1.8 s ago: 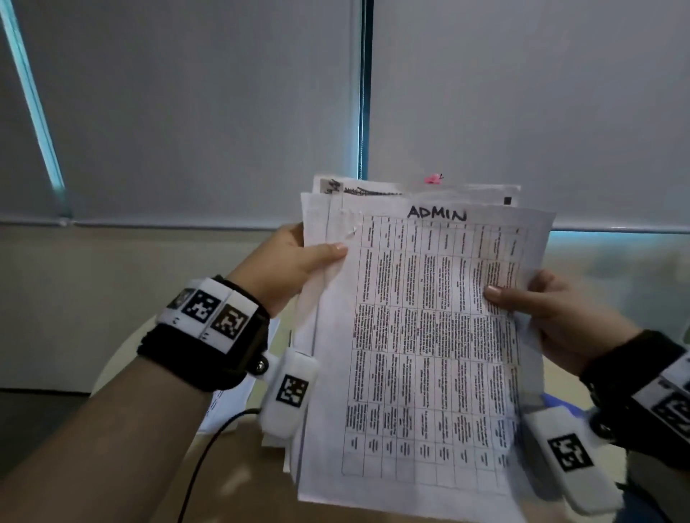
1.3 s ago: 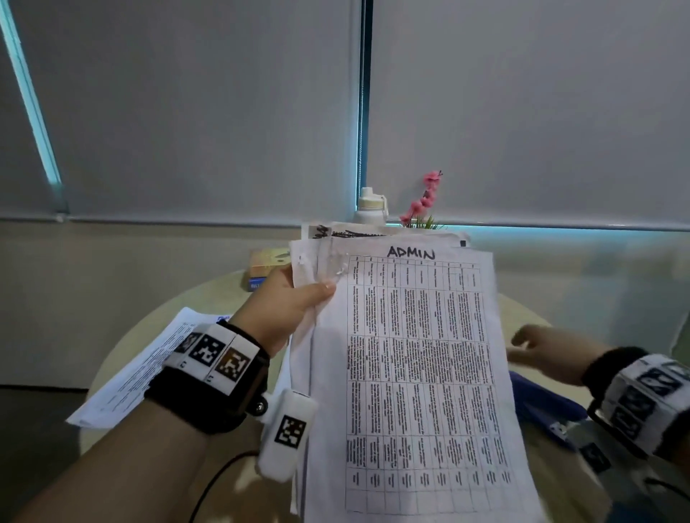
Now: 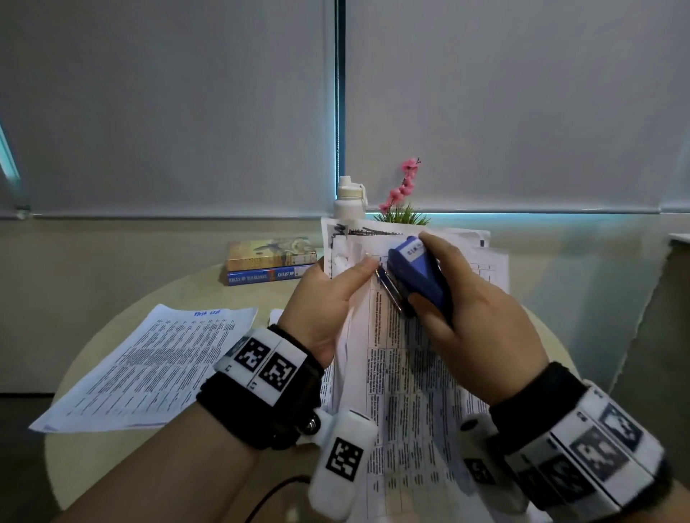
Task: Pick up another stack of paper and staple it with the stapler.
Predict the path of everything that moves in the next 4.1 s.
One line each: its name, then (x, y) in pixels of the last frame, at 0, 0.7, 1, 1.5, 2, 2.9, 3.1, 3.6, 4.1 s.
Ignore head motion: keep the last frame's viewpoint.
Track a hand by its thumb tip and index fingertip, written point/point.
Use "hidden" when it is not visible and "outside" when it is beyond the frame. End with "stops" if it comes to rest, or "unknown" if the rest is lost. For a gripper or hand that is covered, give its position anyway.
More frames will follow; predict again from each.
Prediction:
printed paper stack marked ADMIN: (415, 372) (411, 371) (402, 371) (401, 363) (388, 359) (401, 384) (400, 385) (381, 377) (376, 372)
blue stapler: (418, 278) (412, 258) (405, 245) (439, 266) (479, 299) (431, 272) (429, 275) (418, 273) (410, 268)
left hand: (373, 260)/(380, 264) (370, 257)/(371, 249) (367, 266)/(374, 256) (363, 260)/(365, 254) (313, 260)/(314, 249) (364, 283)/(372, 278) (366, 288)/(370, 279) (368, 269)/(370, 265) (370, 278)/(372, 269)
right hand: (413, 299)/(418, 233) (409, 271)/(422, 212) (401, 264)/(416, 209) (438, 244)/(431, 259) (473, 288)/(455, 274) (428, 291)/(424, 251) (430, 297)/(422, 257) (413, 297)/(414, 257) (410, 289)/(415, 240)

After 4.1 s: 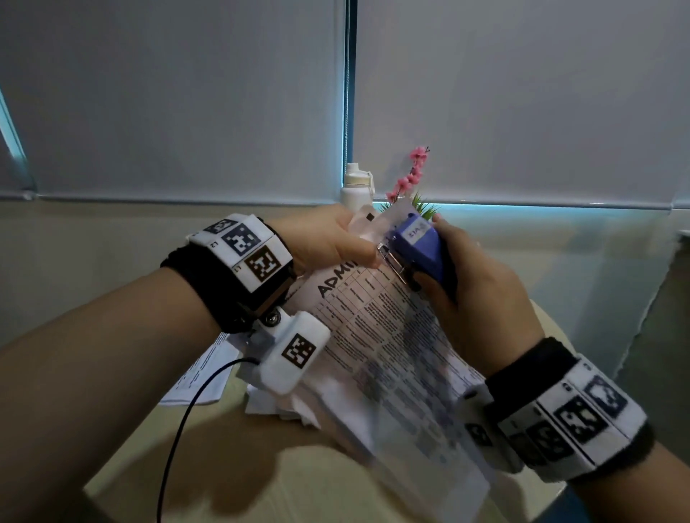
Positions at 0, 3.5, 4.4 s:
printed paper stack marked ADMIN: (383, 356) (339, 330) (405, 268)
blue stapler: (420, 253) (528, 369) (548, 379)
left hand: (379, 262)/(381, 254) (297, 259)/(290, 254) (303, 207)/(229, 134)
right hand: (420, 274)/(426, 226) (527, 360)/(512, 325) (467, 261)/(456, 246)

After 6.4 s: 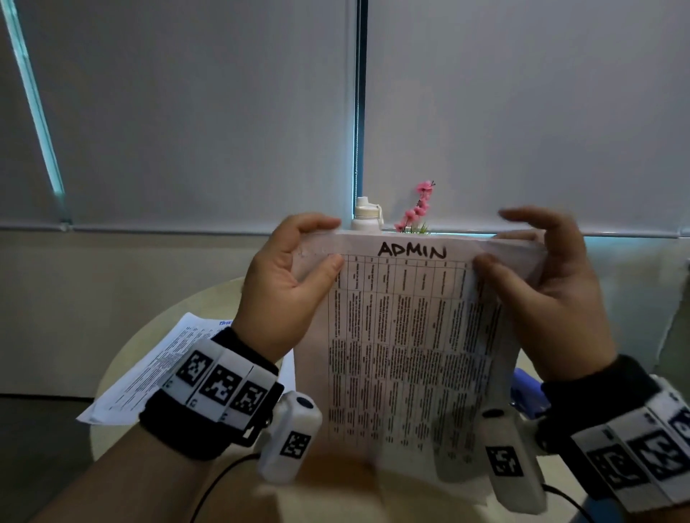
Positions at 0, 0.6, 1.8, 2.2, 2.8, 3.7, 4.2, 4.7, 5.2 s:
printed paper stack marked ADMIN: (408, 356) (402, 370) (406, 343) (409, 364) (402, 362) (355, 353) (387, 355) (397, 363) (435, 388)
blue stapler: (528, 394) (528, 394) (528, 394) (528, 394) (528, 394) (529, 402) (503, 195) (392, 210) (396, 216)
left hand: (341, 255)/(337, 220) (341, 261)/(323, 221) (358, 295)/(350, 274) (348, 266)/(314, 193) (340, 253)/(331, 230) (312, 275)/(307, 271) (351, 278)/(351, 268) (382, 288)/(376, 295) (394, 287)/(384, 290)
right hand: (477, 256)/(505, 220) (481, 275)/(492, 247) (473, 310)/(459, 288) (487, 271)/(522, 214) (473, 280)/(464, 266) (507, 395)/(524, 393) (482, 160)/(485, 170) (393, 155)/(392, 181) (399, 146)/(399, 190)

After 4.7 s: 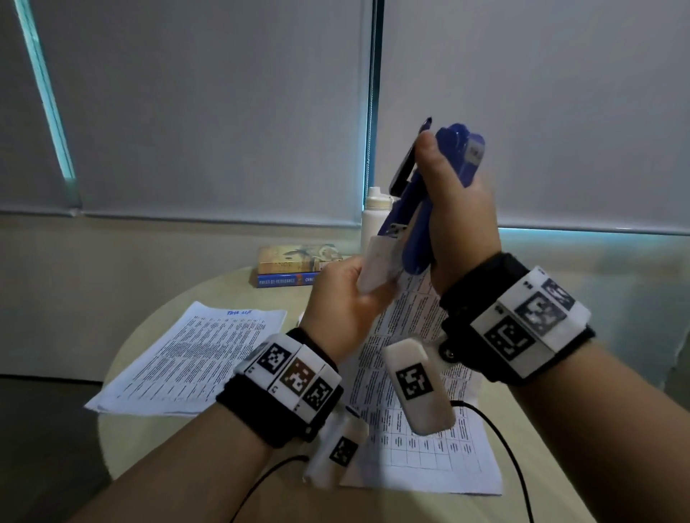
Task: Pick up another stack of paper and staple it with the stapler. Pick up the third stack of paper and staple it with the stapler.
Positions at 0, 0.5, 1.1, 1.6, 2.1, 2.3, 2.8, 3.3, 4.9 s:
printed paper stack marked ADMIN: (415, 361) (456, 390) (338, 335) (339, 341) (393, 348) (364, 348) (279, 347) (174, 347) (174, 347)
blue stapler: (431, 194) (439, 201) (537, 306) (552, 400) stops
left hand: (400, 281)/(394, 289) (414, 281)/(403, 284) (300, 303)/(298, 306) (293, 312)/(298, 299) (332, 376)/(327, 334) unknown
right hand: (420, 137)/(418, 166) (429, 127)/(427, 176) (503, 294)/(519, 292) (484, 340)/(509, 351) (447, 399)/(436, 367) unknown

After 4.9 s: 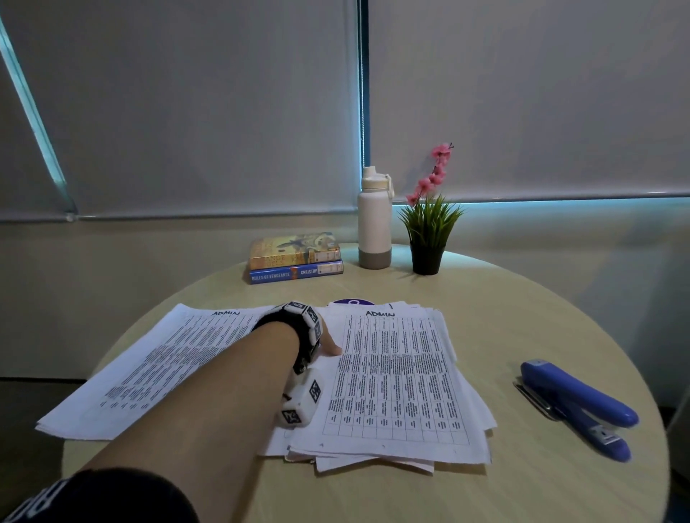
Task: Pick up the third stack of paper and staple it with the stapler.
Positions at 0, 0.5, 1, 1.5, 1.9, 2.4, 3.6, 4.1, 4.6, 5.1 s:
blue stapler: (575, 408) (575, 408) (575, 408) (575, 408) (575, 408) (568, 407) (415, 255) (410, 232) (534, 268) (482, 293)
printed paper stack marked ADMIN: (390, 380) (402, 376) (417, 371) (440, 363) (430, 357) (366, 360) (431, 382) (428, 402) (417, 371) (420, 365)

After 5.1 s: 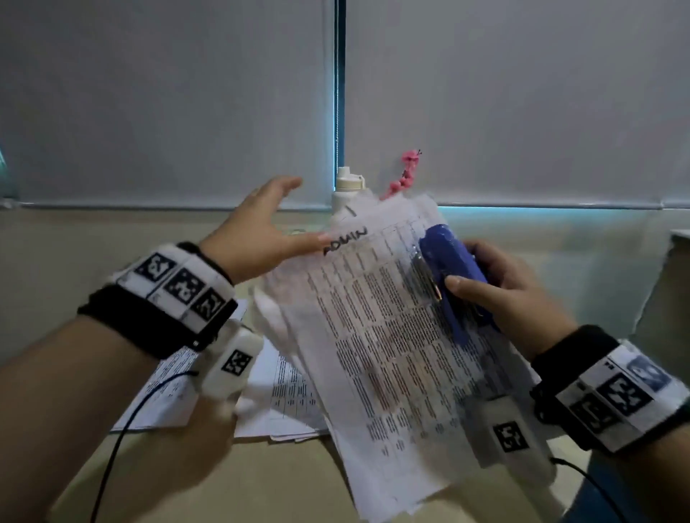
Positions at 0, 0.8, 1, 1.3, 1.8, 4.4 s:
blue stapler: (453, 280) (408, 262) (402, 261) (396, 260) (389, 257) (573, 347)
printed paper stack marked ADMIN: (399, 345) (378, 365) (378, 366) (372, 362) (369, 365) (309, 374)
left hand: (329, 237)/(304, 179) (357, 261)/(361, 263) (360, 261)/(362, 262) (368, 280)/(367, 272) (366, 287)/(370, 277) (250, 306)/(253, 310)
right hand: (440, 285)/(437, 254) (409, 280)/(401, 212) (403, 282)/(401, 216) (395, 279)/(398, 221) (390, 270)/(393, 216) (580, 351)/(570, 302)

